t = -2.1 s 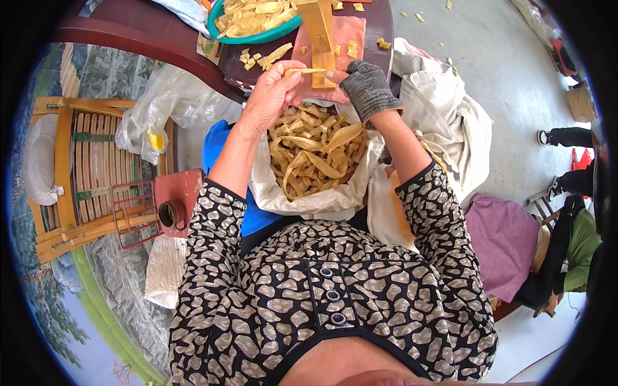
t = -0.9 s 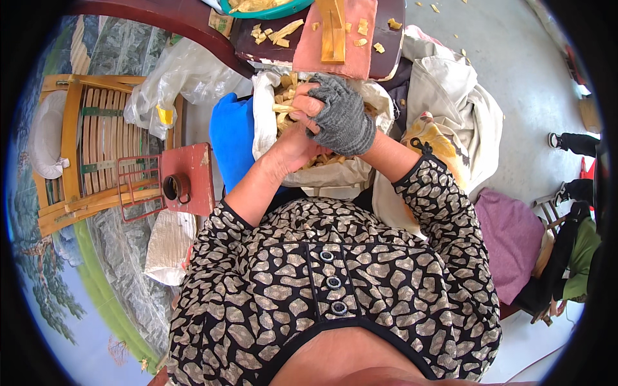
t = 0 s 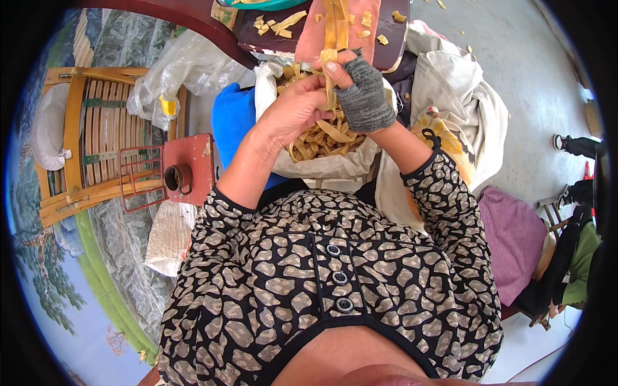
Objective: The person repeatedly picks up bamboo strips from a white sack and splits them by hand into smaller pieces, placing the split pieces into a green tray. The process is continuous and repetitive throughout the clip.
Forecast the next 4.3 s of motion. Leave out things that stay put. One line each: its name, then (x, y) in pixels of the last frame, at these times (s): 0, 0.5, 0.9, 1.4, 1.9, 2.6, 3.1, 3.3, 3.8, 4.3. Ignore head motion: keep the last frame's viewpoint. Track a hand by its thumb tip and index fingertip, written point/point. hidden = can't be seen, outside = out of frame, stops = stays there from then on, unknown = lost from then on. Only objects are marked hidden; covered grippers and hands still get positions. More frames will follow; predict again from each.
long pale yellow strip: (329, 77) (324, 83) (306, 72) (308, 73) (342, 66) (333, 75) (330, 62) (325, 64) (313, 92) (322, 51)
left hand: (332, 94)/(341, 84) (308, 71)/(323, 56) (303, 71)/(309, 65) (301, 68)/(305, 61) (342, 67)/(347, 79) (331, 69)/(334, 78) (307, 50)/(302, 77) (279, 51)/(276, 82) (303, 98)/(304, 91) (316, 56)/(318, 52)
right hand: (329, 63)/(327, 69) (329, 58)/(322, 70) (310, 87)/(317, 76) (312, 76)/(311, 73) (341, 44)/(343, 56) (327, 53)/(338, 75) (348, 35)/(340, 50) (347, 33)/(346, 51) (308, 96)/(324, 96) (328, 60)/(342, 64)

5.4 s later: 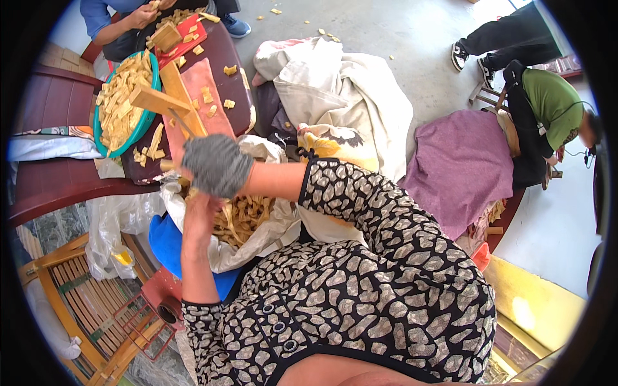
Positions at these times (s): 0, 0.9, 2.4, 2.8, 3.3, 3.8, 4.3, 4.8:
long pale yellow strip: (174, 167) (182, 187) (200, 172) (199, 170) (210, 188) (191, 183) (186, 129) (209, 133)
left hand: (204, 193)/(214, 188) (181, 193)/(187, 187) (189, 173)/(194, 175) (176, 196)/(183, 210) (197, 193)/(189, 175) (182, 179)/(178, 172) (173, 136)/(175, 132) (185, 146)/(185, 146)
right hand: (189, 171)/(192, 162) (182, 185)/(192, 183) (185, 160)/(196, 162) (185, 131)/(196, 138) (194, 177)/(210, 178) (191, 192)/(203, 186) (192, 124)/(202, 122) (210, 119)/(209, 116)

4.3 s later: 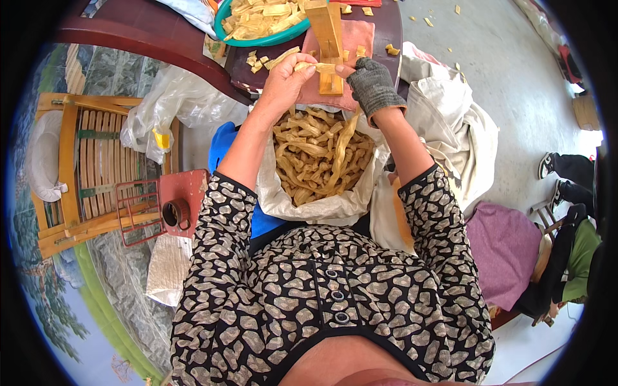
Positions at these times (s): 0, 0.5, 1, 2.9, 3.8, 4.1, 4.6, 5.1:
long pale yellow strip: (326, 68) (338, 85) (290, 148) (336, 100) (306, 116) (327, 71) (332, 59) (299, 99)
left hand: (313, 65)/(316, 63) (311, 81)/(308, 80) (304, 118)/(314, 119) (313, 109)/(315, 105) (295, 108)/(298, 99) (308, 73)/(315, 71) (317, 60)/(316, 60) (316, 136)/(328, 145)
right hand: (336, 68)/(341, 73) (346, 75)/(346, 72) (297, 156)/(292, 143) (366, 65)/(357, 82) (307, 125)/(315, 125) (334, 77)/(347, 82) (343, 61)/(346, 63) (306, 115)/(310, 108)

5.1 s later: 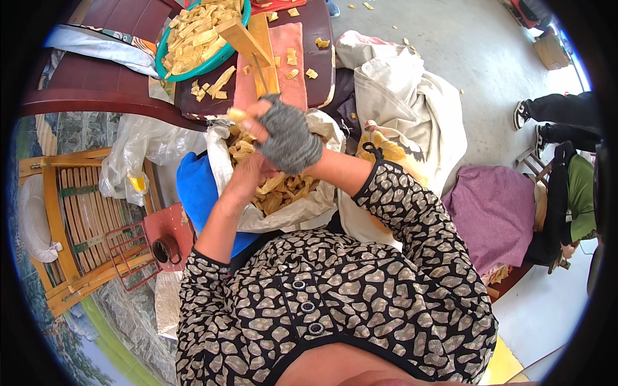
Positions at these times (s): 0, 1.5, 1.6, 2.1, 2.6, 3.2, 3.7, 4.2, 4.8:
long pale yellow strip: (238, 116) (247, 145) (246, 142) (243, 123) (247, 123) (245, 129) (240, 146) (259, 86) (272, 69)
left hand: (265, 146)/(281, 151) (242, 138)/(240, 127) (237, 134)/(238, 127) (239, 128)/(239, 119) (243, 128)/(246, 128) (247, 156)/(246, 137) (232, 140)/(233, 127) (246, 90)/(250, 88) (255, 71)/(257, 74)
right hand: (244, 130)/(247, 121) (248, 132)/(251, 145) (250, 129)/(254, 148) (243, 132)/(250, 127) (243, 121)/(256, 125) (244, 146)/(256, 136) (245, 160)/(249, 154) (271, 95)/(282, 87) (281, 70)/(285, 68)

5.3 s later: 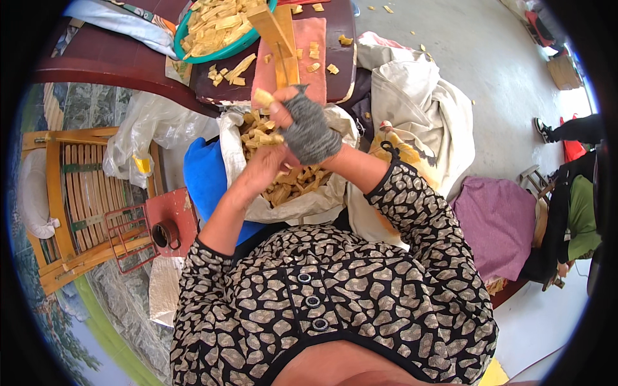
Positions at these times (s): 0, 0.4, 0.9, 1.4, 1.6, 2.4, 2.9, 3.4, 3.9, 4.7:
long pale yellow strip: (264, 99) (239, 167) (262, 129) (251, 132) (252, 127) (276, 106) (283, 98) (293, 119) (266, 107) (266, 123)
left hand: (284, 142)/(296, 156) (253, 131)/(276, 129) (262, 152)/(271, 145) (246, 129)/(249, 121) (240, 130)/(249, 116) (264, 100)/(265, 99) (281, 108)/(277, 101) (280, 129)/(283, 127) (245, 108)/(250, 110) (243, 109)/(243, 113)
right hand: (274, 112)/(268, 98) (254, 173)/(250, 161) (265, 128)/(270, 130) (256, 141)/(266, 134) (264, 138)/(275, 128) (280, 97)/(289, 103) (288, 80)/(291, 90) (296, 75)/(291, 90) (283, 95)/(289, 99) (267, 110)/(268, 113)

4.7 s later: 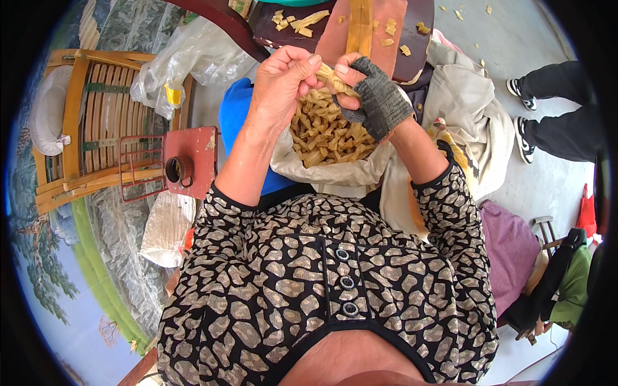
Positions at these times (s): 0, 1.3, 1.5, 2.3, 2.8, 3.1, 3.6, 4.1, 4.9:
long pale yellow strip: (333, 79) (352, 40) (357, 33) (369, 96) (372, 97) (397, 91) (372, 67) (371, 91) (383, 86)
left hand: (313, 58)/(311, 61) (336, 43)/(344, 38) (342, 31)/(344, 31) (340, 92)/(342, 77) (320, 139)/(332, 125) (354, 131)/(352, 120) (310, 61)/(309, 89) (340, 107)/(335, 104) (362, 125)/(361, 114)
right hand: (341, 65)/(338, 70) (361, 46)/(374, 51) (364, 37)/(376, 43) (374, 51)/(377, 48) (450, 26)/(450, 43) (490, 38)/(487, 52) (479, 34)/(477, 49) (411, 25)/(405, 40) (379, 63)/(377, 45)

